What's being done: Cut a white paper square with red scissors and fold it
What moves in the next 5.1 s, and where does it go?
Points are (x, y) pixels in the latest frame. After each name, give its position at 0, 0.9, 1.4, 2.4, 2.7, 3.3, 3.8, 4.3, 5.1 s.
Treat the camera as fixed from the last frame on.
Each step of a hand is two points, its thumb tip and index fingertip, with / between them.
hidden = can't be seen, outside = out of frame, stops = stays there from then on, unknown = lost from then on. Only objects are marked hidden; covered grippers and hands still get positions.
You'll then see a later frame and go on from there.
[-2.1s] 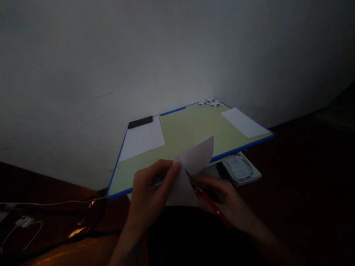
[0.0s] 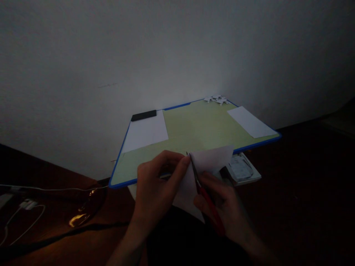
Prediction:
left hand: (187, 160)/(188, 165) (187, 161)/(188, 164) (192, 165)/(193, 164) (194, 165)/(196, 172) (195, 168)/(196, 173) (194, 167)/(195, 173) (192, 167)/(194, 178) (193, 167)/(194, 178) (193, 166)/(195, 170)
right hand: (188, 201)/(186, 190) (189, 195)/(186, 186) stops

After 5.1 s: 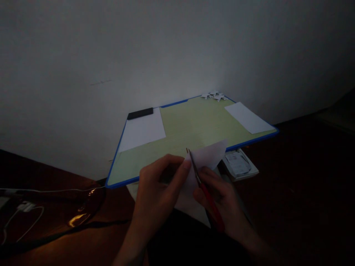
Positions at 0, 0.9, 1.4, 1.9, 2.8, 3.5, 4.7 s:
red-handled scissors: (204, 189) (204, 189) (202, 188) (203, 188) (204, 189) (191, 136) (183, 129)
folded white paper sheet: (189, 187) (189, 187) (189, 186) (190, 186) (190, 187) (174, 158) (164, 153)
left hand: (189, 165)/(191, 169) (189, 160)/(193, 168) (188, 160)/(190, 172) (188, 160)/(191, 172) (188, 161)/(191, 173) (178, 113)/(177, 123) (170, 114)/(170, 119)
right hand: (186, 193)/(188, 192) (190, 190)/(183, 181) (191, 189)/(183, 178) (193, 191)/(185, 175) (192, 191)/(184, 181) (177, 126)/(182, 141) (171, 126)/(174, 125)

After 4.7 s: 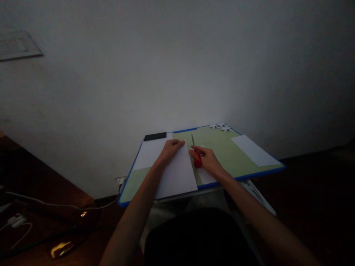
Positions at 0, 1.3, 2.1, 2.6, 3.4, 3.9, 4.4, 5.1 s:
red-handled scissors: (196, 154) (211, 196) (222, 200) (213, 205) (208, 203) (210, 208) (210, 210) (211, 208)
folded white paper sheet: (177, 174) (188, 195) (189, 202) (194, 204) (192, 208) (191, 205) (191, 205) (190, 201)
left hand: (186, 141)/(185, 145) (183, 168)/(188, 169) (181, 174)/(184, 175) (189, 176)/(192, 179) (189, 176)/(192, 183) (185, 176)/(187, 182) (183, 177)/(186, 180) (182, 176)/(184, 180)
right hand: (187, 151)/(188, 150) (202, 205)/(203, 178) (210, 210)/(206, 176) (201, 209)/(198, 189) (197, 205)/(194, 186) (198, 210)/(195, 191) (200, 215)/(196, 195) (204, 211)/(201, 190)

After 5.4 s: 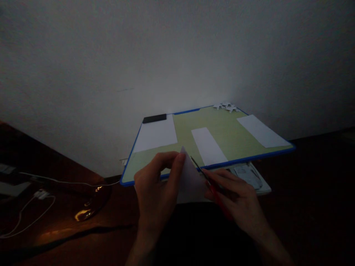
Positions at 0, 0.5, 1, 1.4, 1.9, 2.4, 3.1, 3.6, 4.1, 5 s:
folded white paper sheet: (190, 183) (191, 184) (192, 184) (192, 186) (191, 186) (191, 188) (193, 189) (192, 185) (192, 188) (191, 187)
right hand: (205, 192)/(201, 172) (202, 192)/(200, 171) (203, 192)/(199, 174) (202, 192)/(198, 175) (200, 194)/(197, 176) (200, 196)/(197, 174) (201, 206)/(199, 173) (201, 198)/(201, 174) (202, 196)/(199, 174) (203, 190)/(205, 169)

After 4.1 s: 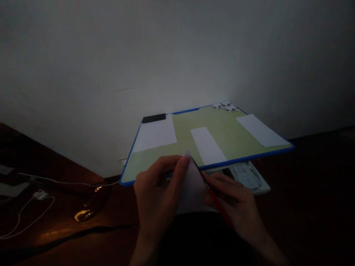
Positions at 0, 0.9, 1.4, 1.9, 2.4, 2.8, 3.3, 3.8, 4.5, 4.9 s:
red-handled scissors: (213, 195) (216, 186) (221, 184) (232, 186) (217, 191) (214, 190) (213, 187) stops
folded white paper sheet: (193, 189) (192, 189) (190, 187) (191, 189) (192, 184) (195, 189) (197, 192) (198, 195) stops
left hand: (185, 160)/(189, 163) (185, 159)/(187, 164) (181, 159)/(183, 163) (180, 160)/(183, 164) (182, 161)/(185, 163) (189, 165)/(193, 168) (193, 167)/(196, 171) stops
right hand: (202, 198)/(199, 175) (203, 191)/(205, 170) (212, 190)/(209, 168) (228, 205)/(214, 164) (207, 196)/(204, 176) (202, 197)/(199, 174) (201, 192)/(199, 172) (202, 192)/(200, 174) (199, 193)/(198, 173) (198, 193)/(198, 174)

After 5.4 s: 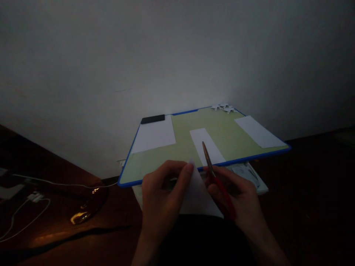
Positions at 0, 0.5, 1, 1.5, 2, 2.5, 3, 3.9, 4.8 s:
red-handled scissors: (216, 181) (224, 180) (227, 181) (222, 184) (217, 135) (198, 115) (197, 115) (194, 116) (194, 116)
folded white paper sheet: (197, 197) (190, 190) (178, 191) (174, 187) (163, 170) (154, 187) (157, 185) stops
white paper strip: (206, 146) (206, 146) (206, 146) (206, 146) (206, 146) (206, 146) (206, 146) (206, 146) (209, 159)
left hand: (191, 168)/(193, 173) (171, 157)/(170, 161) (157, 148)/(156, 153) (149, 146)/(147, 151) (142, 137)/(141, 139) (138, 149)/(139, 151) stops
right hand: (203, 188)/(205, 171) (213, 187)/(218, 163) (217, 190)/(218, 169) (212, 192)/(214, 171) (214, 138)/(211, 132) (194, 119)/(193, 114) unknown

